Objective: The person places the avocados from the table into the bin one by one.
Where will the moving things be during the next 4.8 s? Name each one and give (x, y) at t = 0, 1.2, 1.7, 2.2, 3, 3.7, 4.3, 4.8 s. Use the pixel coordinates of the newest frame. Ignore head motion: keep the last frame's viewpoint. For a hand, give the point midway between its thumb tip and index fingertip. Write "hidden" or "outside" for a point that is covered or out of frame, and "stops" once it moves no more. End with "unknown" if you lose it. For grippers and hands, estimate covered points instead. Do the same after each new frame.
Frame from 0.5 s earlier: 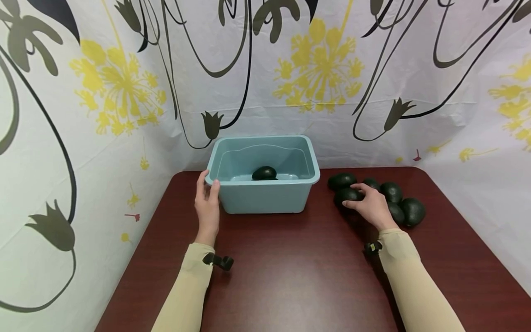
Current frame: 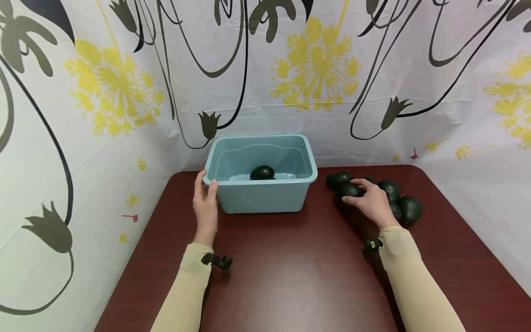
dark green avocado: (349, 192) (351, 186) (351, 183) (351, 180) (347, 176) (339, 170) (334, 168) (325, 167)
right hand: (352, 189) (353, 184) (353, 181) (352, 178) (351, 175) (344, 169) (339, 169) (329, 168)

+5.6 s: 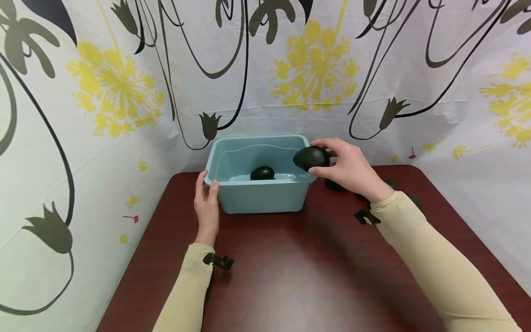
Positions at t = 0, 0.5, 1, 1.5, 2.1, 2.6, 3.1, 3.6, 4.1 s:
dark green avocado: (311, 159) (304, 157) (297, 155) (293, 158) (286, 165) (285, 170) (287, 173) stops
right hand: (315, 158) (306, 156) (299, 156) (293, 158) (287, 164) (286, 169) (284, 171) (286, 167) (292, 168)

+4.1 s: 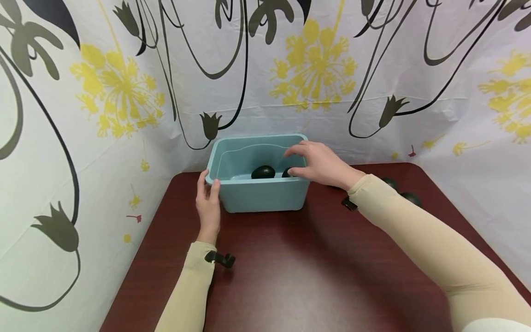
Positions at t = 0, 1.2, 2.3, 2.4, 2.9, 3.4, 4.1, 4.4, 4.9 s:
right hand: (291, 166) (340, 166) (380, 178) (382, 180) (393, 190) (395, 198) (391, 204) (387, 206) (384, 208)

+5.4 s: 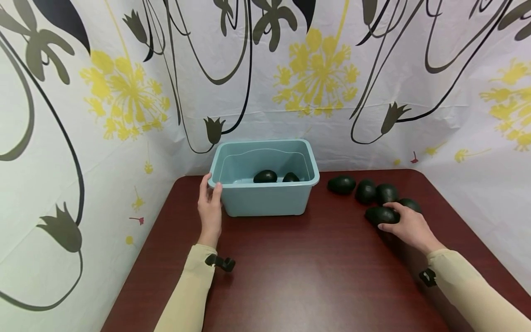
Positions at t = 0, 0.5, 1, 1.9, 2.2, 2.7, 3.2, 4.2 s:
dark green avocado: (382, 216) (383, 216) (383, 214) (380, 208) (377, 207) (374, 203) (368, 199) (360, 191)
right hand: (385, 215) (386, 214) (386, 211) (383, 207) (381, 205) (376, 202) (373, 198) (361, 191)

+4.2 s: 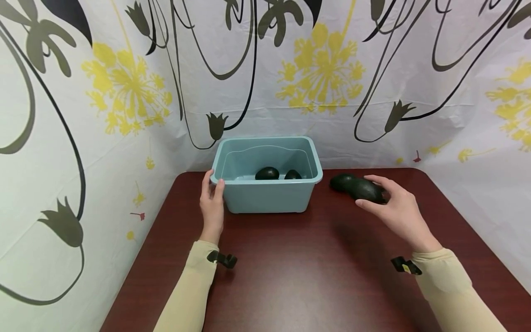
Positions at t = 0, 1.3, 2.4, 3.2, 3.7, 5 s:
dark green avocado: (365, 190) (348, 176) (329, 158) (317, 153) (308, 153) (292, 168)
right hand: (365, 190) (353, 174) (335, 156) (320, 150) (310, 152) (294, 166)

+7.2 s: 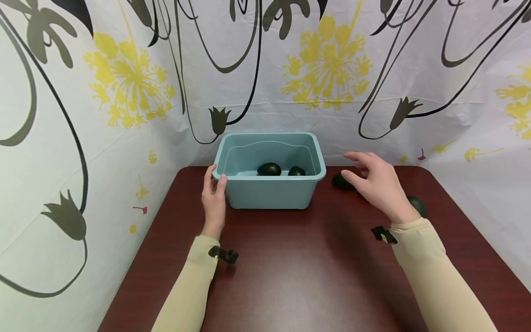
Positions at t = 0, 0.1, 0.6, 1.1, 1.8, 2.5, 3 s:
right hand: (347, 164) (351, 166) (372, 172) (394, 178) (417, 189) (416, 201) (418, 199)

